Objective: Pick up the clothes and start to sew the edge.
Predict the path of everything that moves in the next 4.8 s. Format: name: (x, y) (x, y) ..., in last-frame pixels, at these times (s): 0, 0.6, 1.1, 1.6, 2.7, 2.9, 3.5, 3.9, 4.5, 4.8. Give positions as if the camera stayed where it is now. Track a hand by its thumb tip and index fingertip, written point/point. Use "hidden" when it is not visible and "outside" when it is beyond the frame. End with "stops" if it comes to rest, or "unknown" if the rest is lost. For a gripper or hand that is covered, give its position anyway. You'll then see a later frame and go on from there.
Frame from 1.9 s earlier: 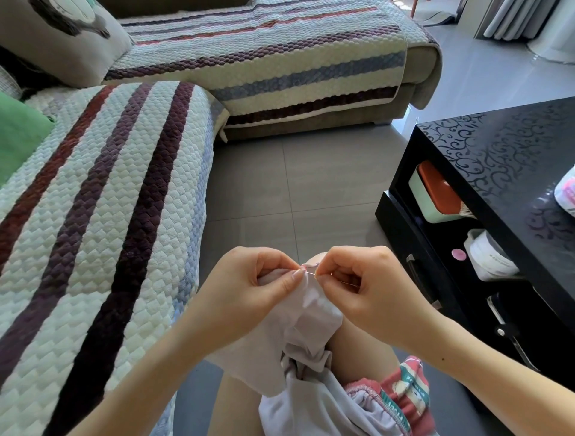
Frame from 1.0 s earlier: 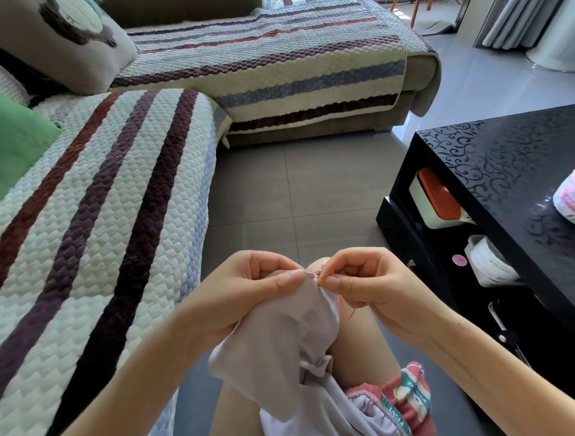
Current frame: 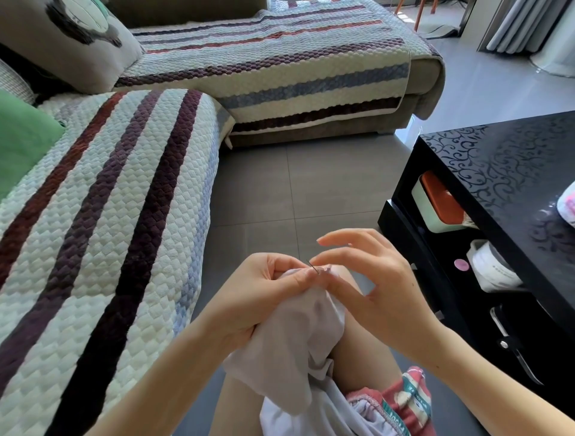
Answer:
light gray garment: (296, 355) (297, 353) (282, 350) (286, 355) (289, 353) (290, 353) (291, 350) (294, 353) (293, 355) (293, 359)
sewing needle with red thread: (315, 269) (373, 209) (442, 242) (309, 273) (325, 271) (327, 271) (314, 277) (313, 278) (317, 274) (315, 270)
left hand: (319, 272)/(326, 283) (304, 266)/(309, 280) (272, 266)/(273, 277) (289, 264)/(287, 276) (297, 275)/(301, 284) (299, 270)/(298, 283) (299, 272)/(302, 279) (311, 280)/(316, 285) (307, 275)/(313, 283) (309, 274)/(319, 282)
right hand: (319, 266)/(315, 265) (375, 209)/(376, 219) (445, 250)/(441, 252) (299, 276)/(305, 285) (316, 273)/(323, 283) (326, 274)/(328, 277) (326, 287)/(326, 297) (325, 282)/(319, 291) (329, 280)/(318, 283) (327, 281)/(320, 289)

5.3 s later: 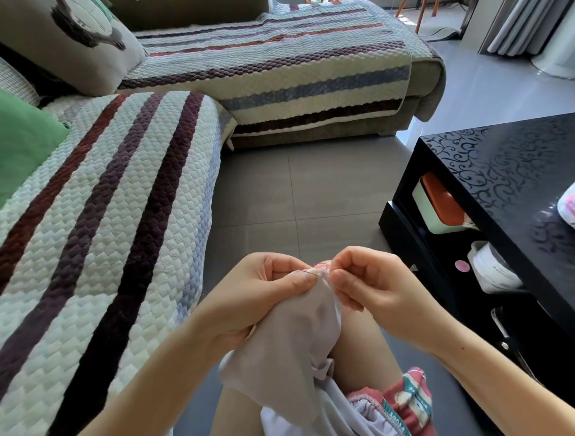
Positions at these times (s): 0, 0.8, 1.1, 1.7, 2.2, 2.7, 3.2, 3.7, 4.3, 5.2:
sewing needle with red thread: (322, 271) (318, 262) (394, 209) (322, 267) (369, 240) (318, 272) (336, 272) (320, 281) (316, 283) (321, 279)
left hand: (322, 278)/(327, 285) (314, 267)/(314, 285) (281, 259)/(290, 267) (288, 257)/(289, 268) (283, 264)/(289, 273) (304, 275)/(313, 287) (299, 278)/(303, 289) (301, 277)/(306, 282) (315, 287)/(320, 294) (309, 280)/(319, 286)
right hand: (329, 273)/(332, 285) (322, 245)/(312, 256) (392, 216)/(395, 224) (311, 272)/(317, 266) (379, 243)/(384, 247) (308, 277)/(310, 282) (336, 278)/(340, 290) (333, 289)/(333, 302) (326, 289)/(327, 302) (329, 284)/(326, 292)

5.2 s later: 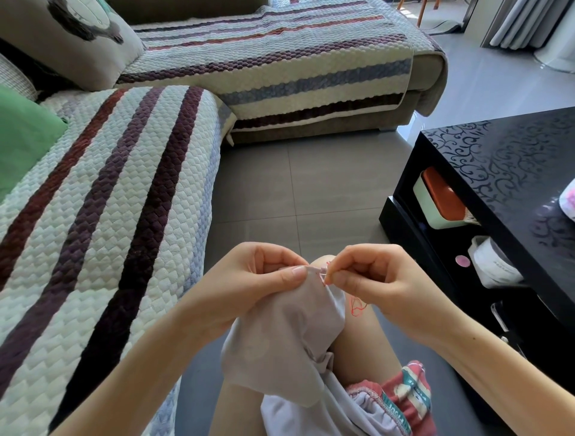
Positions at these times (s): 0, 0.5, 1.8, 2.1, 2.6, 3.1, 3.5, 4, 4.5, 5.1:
light gray garment: (292, 351) (292, 350) (303, 350) (290, 346) (289, 346) (287, 349) (286, 349) (288, 341) (299, 313) (290, 276)
sewing needle with red thread: (322, 272) (321, 272) (346, 244) (416, 197) (347, 267) (369, 223) (359, 223) (424, 160) (432, 67) outside
left hand: (310, 273)/(320, 279) (310, 274)/(321, 281) (312, 269)/(317, 282) (291, 273)/(295, 280) (284, 272)/(289, 278) (285, 273)/(294, 282) (291, 275)/(302, 282) (273, 256)/(276, 260) (309, 241)/(309, 247) (282, 224)/(279, 239)
right hand: (330, 278)/(327, 286) (330, 278)/(328, 286) (348, 240)/(338, 248) (411, 205)/(414, 211) (327, 264)/(329, 256) (378, 201)/(379, 215) (343, 226)/(333, 203) (416, 172)/(412, 175) (423, 88)/(417, 93) outside

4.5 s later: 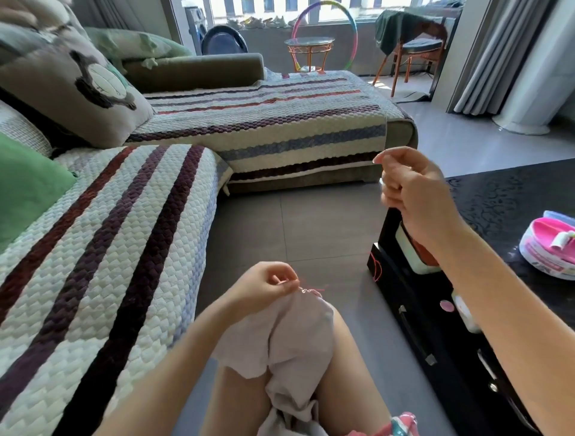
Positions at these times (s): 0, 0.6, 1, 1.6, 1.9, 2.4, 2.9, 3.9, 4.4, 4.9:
light gray garment: (287, 355) (280, 319) (276, 329) (267, 335) (267, 332) (300, 352) (293, 363) (291, 377) (292, 373) (288, 371)
sewing needle with red thread: (385, 147) (481, 19) (562, 140) outside (564, 167) (318, 262) (297, 290) (321, 305) (322, 297) (323, 364)
left hand: (297, 284)/(297, 290) (272, 268)/(270, 283) (263, 273)/(264, 284) (252, 275)/(254, 286) (260, 271)/(261, 281) (304, 296)/(315, 272) (293, 307)/(293, 287) (299, 316)/(298, 326) (299, 321)/(295, 326) (293, 312)/(296, 325)
right hand: (381, 160)/(376, 165) (476, 41)/(479, 30) (539, 151)/(547, 142) (558, 197)/(561, 190) (547, 177)/(546, 173) (316, 270)/(306, 255) (291, 302)/(281, 295) (308, 315)/(318, 323) (311, 305)/(305, 295) (325, 324)/(321, 323)

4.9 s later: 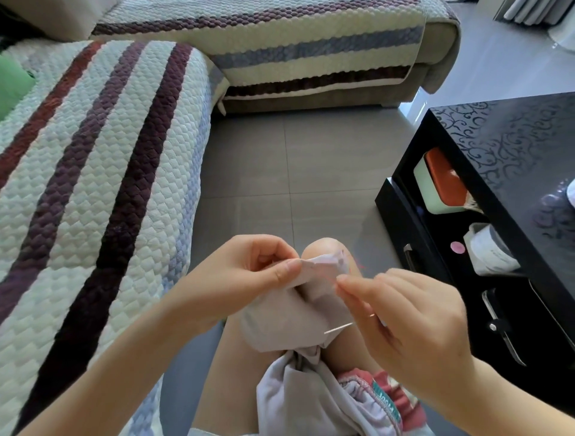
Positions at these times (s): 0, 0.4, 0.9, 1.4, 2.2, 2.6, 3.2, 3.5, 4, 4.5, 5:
light gray garment: (298, 334) (299, 342) (297, 337) (298, 336) (300, 339) (300, 348) (303, 349) (304, 347) (284, 347) stops
sewing needle with red thread: (341, 327) (366, 281) (322, 265) (321, 265) (322, 266) (324, 265) (326, 258) (344, 254) (467, 181) (310, 267) (401, 173)
left hand: (306, 264)/(309, 280) (301, 264)/(309, 271) (299, 260)/(309, 262) (302, 261)/(311, 263) (311, 259)/(314, 271) (319, 270)/(325, 284) (343, 260)/(341, 268) (330, 258)/(332, 283) (279, 265)/(278, 275) (289, 265)/(295, 273) (288, 267)/(291, 274)
right hand: (346, 280)/(341, 279) (345, 279)/(334, 271) (335, 276)/(328, 284) (336, 277)/(333, 286) (337, 272)/(326, 282) (331, 274)/(328, 282) (334, 254)/(331, 250) (345, 248)/(338, 255) (466, 186)/(467, 189) (302, 258)/(302, 259) (407, 155)/(397, 163)

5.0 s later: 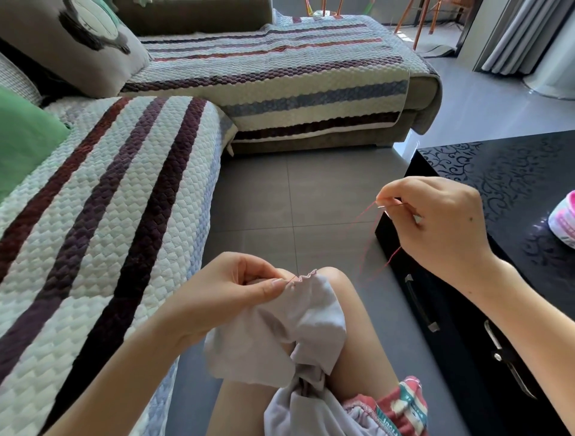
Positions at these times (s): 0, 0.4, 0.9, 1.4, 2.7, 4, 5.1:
light gray garment: (289, 355) (289, 356) (290, 358) (293, 351) (293, 352) (305, 353) (290, 350)
sewing needle with red thread: (385, 207) (402, 202) (326, 279) (312, 279) (310, 283) (314, 273) (300, 279)
left hand: (292, 287)/(295, 293) (296, 280)/(300, 290) (305, 281)/(309, 295) (301, 277)/(302, 284) (302, 283)/(304, 293) (326, 278)/(328, 287) (269, 267)/(274, 276)
right hand: (388, 192)/(381, 198) (377, 207)/(368, 178) (316, 284)/(326, 296) (326, 292)/(328, 301) (326, 291)/(322, 302) (318, 267)/(313, 274) (299, 263)/(301, 268)

